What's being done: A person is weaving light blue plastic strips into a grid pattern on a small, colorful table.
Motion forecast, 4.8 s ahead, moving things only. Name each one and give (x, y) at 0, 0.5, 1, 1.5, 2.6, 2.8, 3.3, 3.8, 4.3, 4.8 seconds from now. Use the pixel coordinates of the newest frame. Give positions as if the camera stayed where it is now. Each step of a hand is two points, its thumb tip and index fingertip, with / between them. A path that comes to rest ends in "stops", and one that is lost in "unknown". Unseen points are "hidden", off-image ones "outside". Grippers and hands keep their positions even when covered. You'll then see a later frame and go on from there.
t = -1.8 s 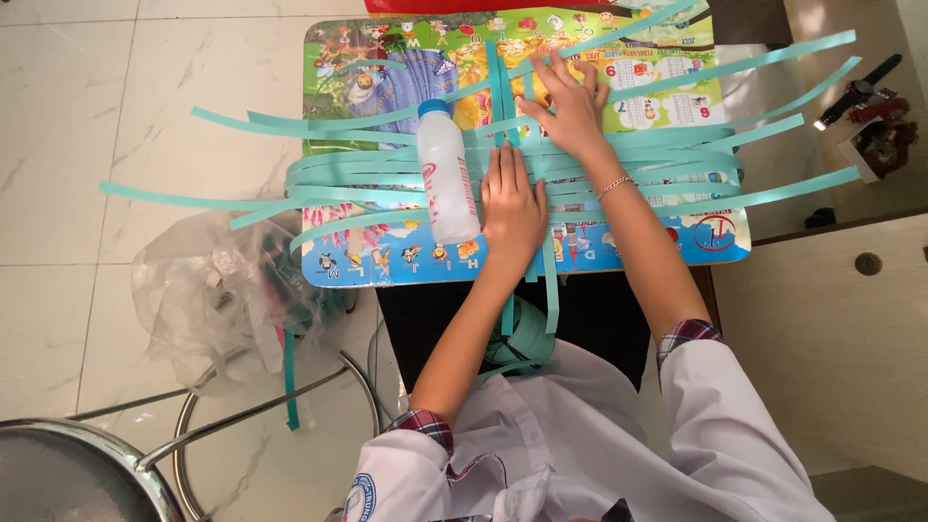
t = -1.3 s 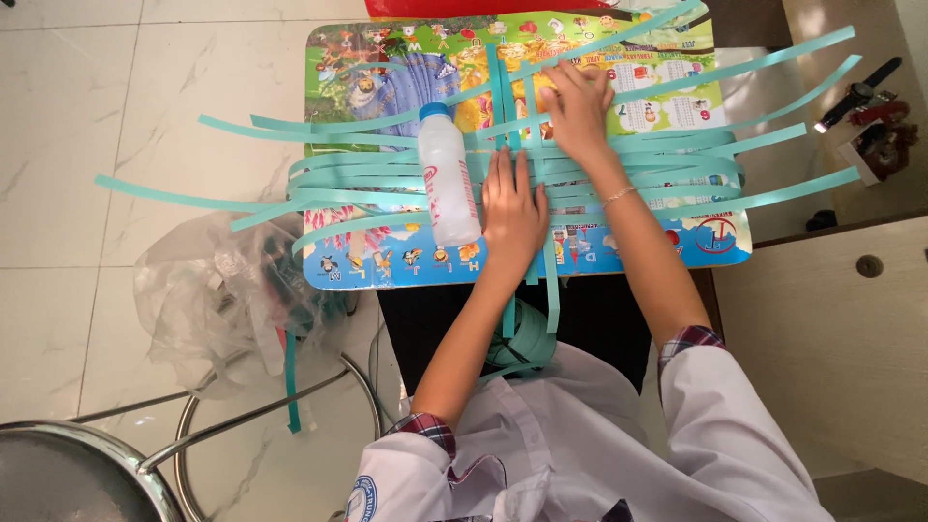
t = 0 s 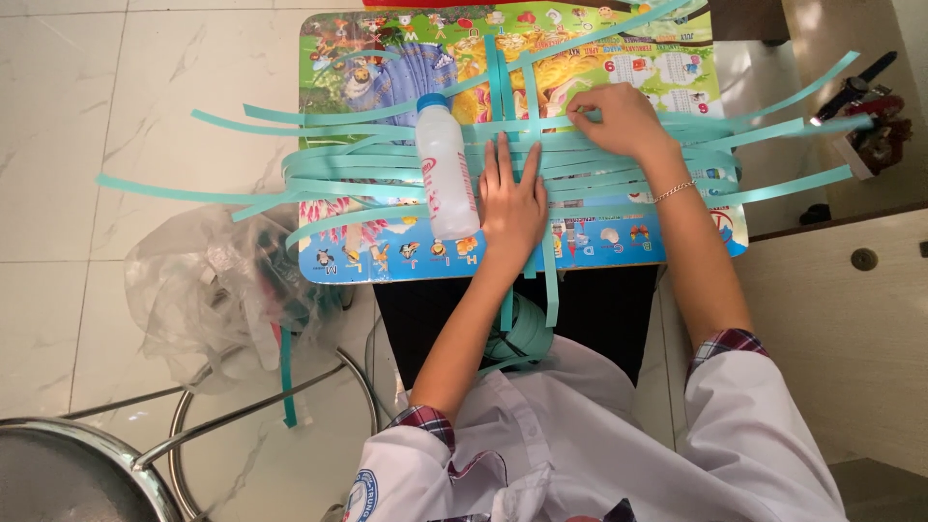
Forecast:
light blue plastic strip: (481, 80) (481, 80) (481, 80) (481, 80) (481, 80) (481, 80) (481, 80) (478, 92) (472, 115) (476, 111)
right hand: (571, 113)/(568, 118) (555, 117)/(558, 109) (533, 119)/(517, 121) (547, 133)/(537, 103) (540, 145)/(520, 135) (543, 146)/(518, 135) (552, 127)/(526, 125) (520, 89)/(521, 74) (525, 107)/(519, 101) (571, 128)/(545, 118)

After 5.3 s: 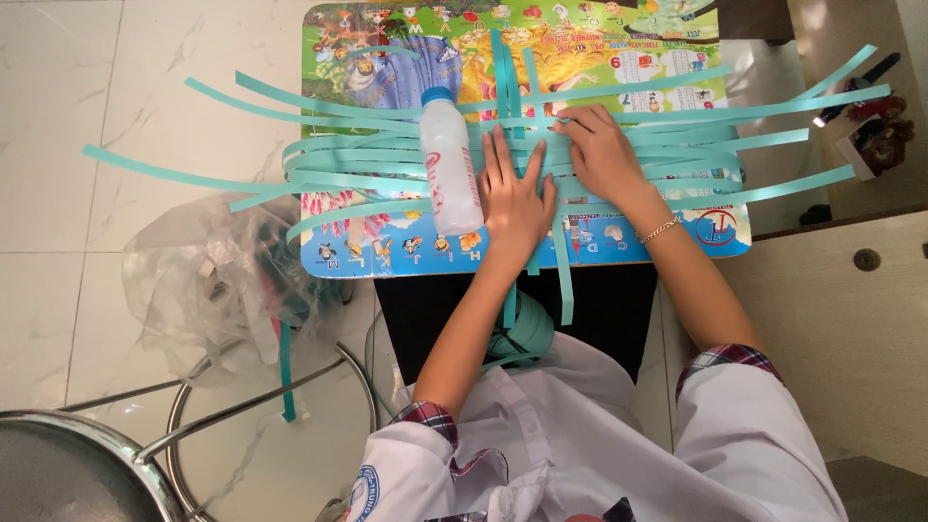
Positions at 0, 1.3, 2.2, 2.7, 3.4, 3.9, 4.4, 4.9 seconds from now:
left hand: (548, 176)/(541, 144) (507, 299)/(535, 237) (546, 272)/(550, 240) (552, 171)/(534, 132) (547, 167)/(516, 127) (549, 166)/(514, 126) stops
right hand: (578, 137)/(560, 133) (581, 154)/(576, 152) (570, 239)/(558, 226) (558, 111)/(549, 93) (549, 111)/(541, 107) (565, 118)/(544, 121) (574, 129)/(558, 104) (568, 134)/(558, 124)

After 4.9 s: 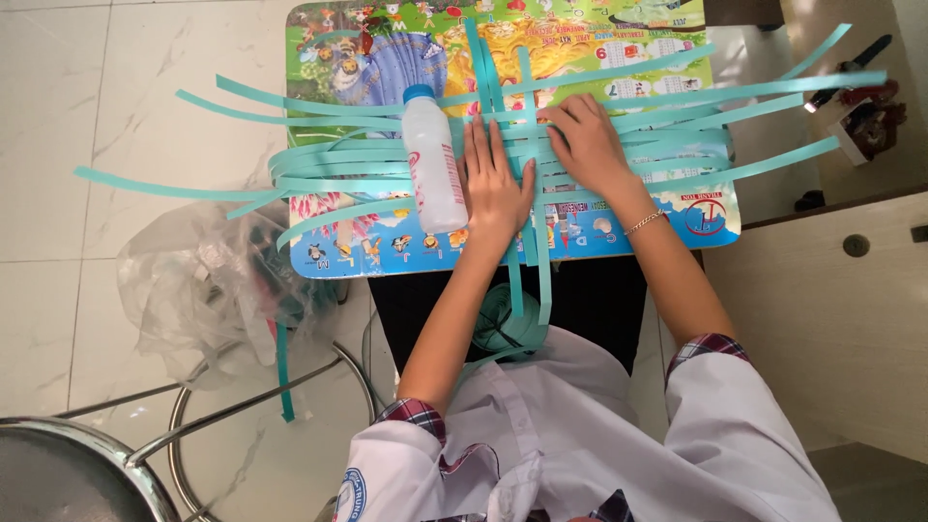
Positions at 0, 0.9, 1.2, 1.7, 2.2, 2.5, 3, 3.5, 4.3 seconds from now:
right hand: (551, 127)/(541, 118) (542, 103)/(521, 90) (538, 113)/(516, 103) (559, 115)/(535, 110) (564, 145)/(544, 132) (560, 144)/(545, 122) (559, 140)/(545, 121) (548, 120)/(537, 103) (561, 83)/(538, 70)

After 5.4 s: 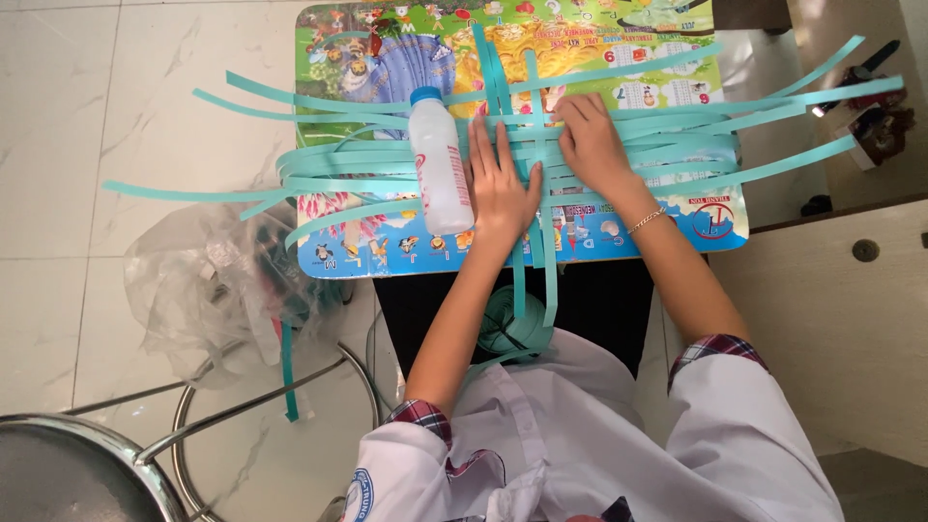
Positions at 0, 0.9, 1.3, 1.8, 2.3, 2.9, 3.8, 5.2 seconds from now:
left hand: (539, 161)/(498, 120) (537, 160)/(504, 121) (538, 161)/(496, 124) (538, 161)/(512, 121) (538, 160)/(513, 120) (516, 160)/(509, 121) (503, 189)/(503, 96) (503, 188)/(512, 98)
right hand: (571, 125)/(555, 120) (553, 119)/(535, 93) (562, 127)/(538, 104) (556, 124)/(541, 105) (553, 118)/(519, 102) (549, 174)/(540, 160) (541, 171)/(528, 155) (530, 183)/(521, 155)

